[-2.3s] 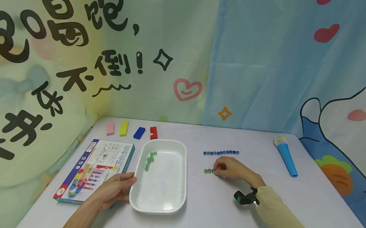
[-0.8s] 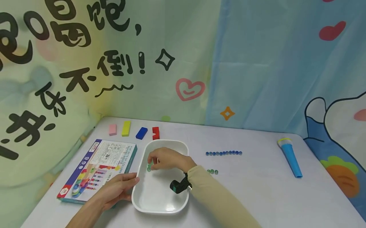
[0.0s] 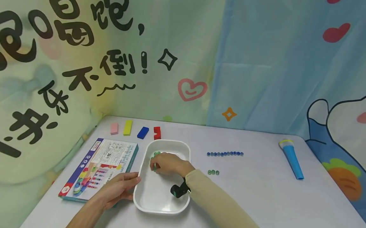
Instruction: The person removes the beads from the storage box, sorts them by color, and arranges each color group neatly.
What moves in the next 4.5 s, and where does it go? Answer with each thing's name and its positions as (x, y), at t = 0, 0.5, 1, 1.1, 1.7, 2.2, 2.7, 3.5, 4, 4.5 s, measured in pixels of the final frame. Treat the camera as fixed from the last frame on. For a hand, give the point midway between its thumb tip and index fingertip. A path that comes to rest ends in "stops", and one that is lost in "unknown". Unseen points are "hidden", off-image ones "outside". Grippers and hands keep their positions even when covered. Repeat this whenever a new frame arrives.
green glass bead: (154, 168) (168, 158) (219, 162) (222, 166) (222, 172) stops
right hand: (160, 169) (173, 159) (221, 162) (225, 165) (225, 172) (224, 172) (214, 161) (156, 163) (159, 168) (161, 162)

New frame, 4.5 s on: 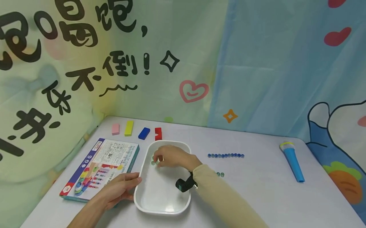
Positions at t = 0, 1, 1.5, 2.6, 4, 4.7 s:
green glass bead: (157, 163) (231, 170) (228, 174) stops
right hand: (162, 163) (233, 169) (230, 174) (228, 174) (161, 164) (165, 164)

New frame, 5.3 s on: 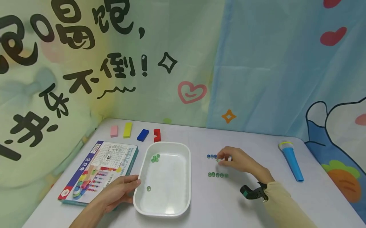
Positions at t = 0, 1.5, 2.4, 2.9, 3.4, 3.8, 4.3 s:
green glass bead: (218, 160) (229, 175) stops
green glass bead: (149, 189) (149, 189) (149, 189) (145, 192) (146, 189) (146, 189) (157, 173)
right hand: (221, 161) (232, 174) (159, 174) (153, 186) (154, 185) (155, 185) (165, 172)

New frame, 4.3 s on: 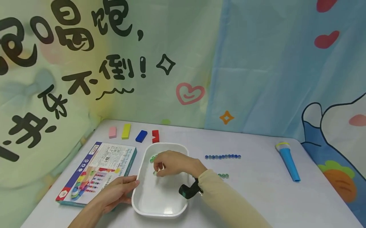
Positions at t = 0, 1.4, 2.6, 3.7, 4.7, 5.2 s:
green glass bead: (156, 173) (231, 176) hidden (231, 176) stops
green glass bead: (155, 161) (155, 161) (155, 161) (158, 161) (234, 170) (235, 175)
right hand: (164, 172) (236, 174) (172, 153) (163, 160) (236, 169) (236, 174)

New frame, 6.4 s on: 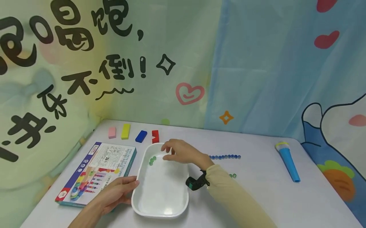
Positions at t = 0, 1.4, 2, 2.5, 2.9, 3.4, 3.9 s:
green glass bead: (154, 158) (158, 160) (195, 150) (240, 172) (238, 175) stops
right hand: (169, 154) (164, 159) (200, 152) (242, 171) (240, 174) (240, 170) (197, 149)

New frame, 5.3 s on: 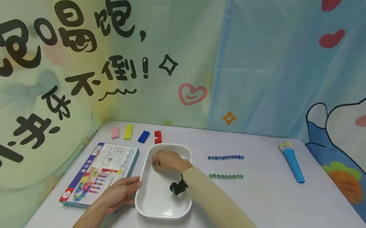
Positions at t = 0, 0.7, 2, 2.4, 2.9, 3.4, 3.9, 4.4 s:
green glass bead: (154, 167) (201, 154) (245, 176) (245, 177) (245, 177) (245, 177) (245, 177) hidden
green glass bead: (154, 161) (154, 161) (154, 161) (154, 161) (154, 161) (154, 161) (155, 160) (190, 148)
right hand: (160, 167) (204, 155) (246, 175) (227, 155) (171, 153) (160, 161) (161, 161) (190, 149)

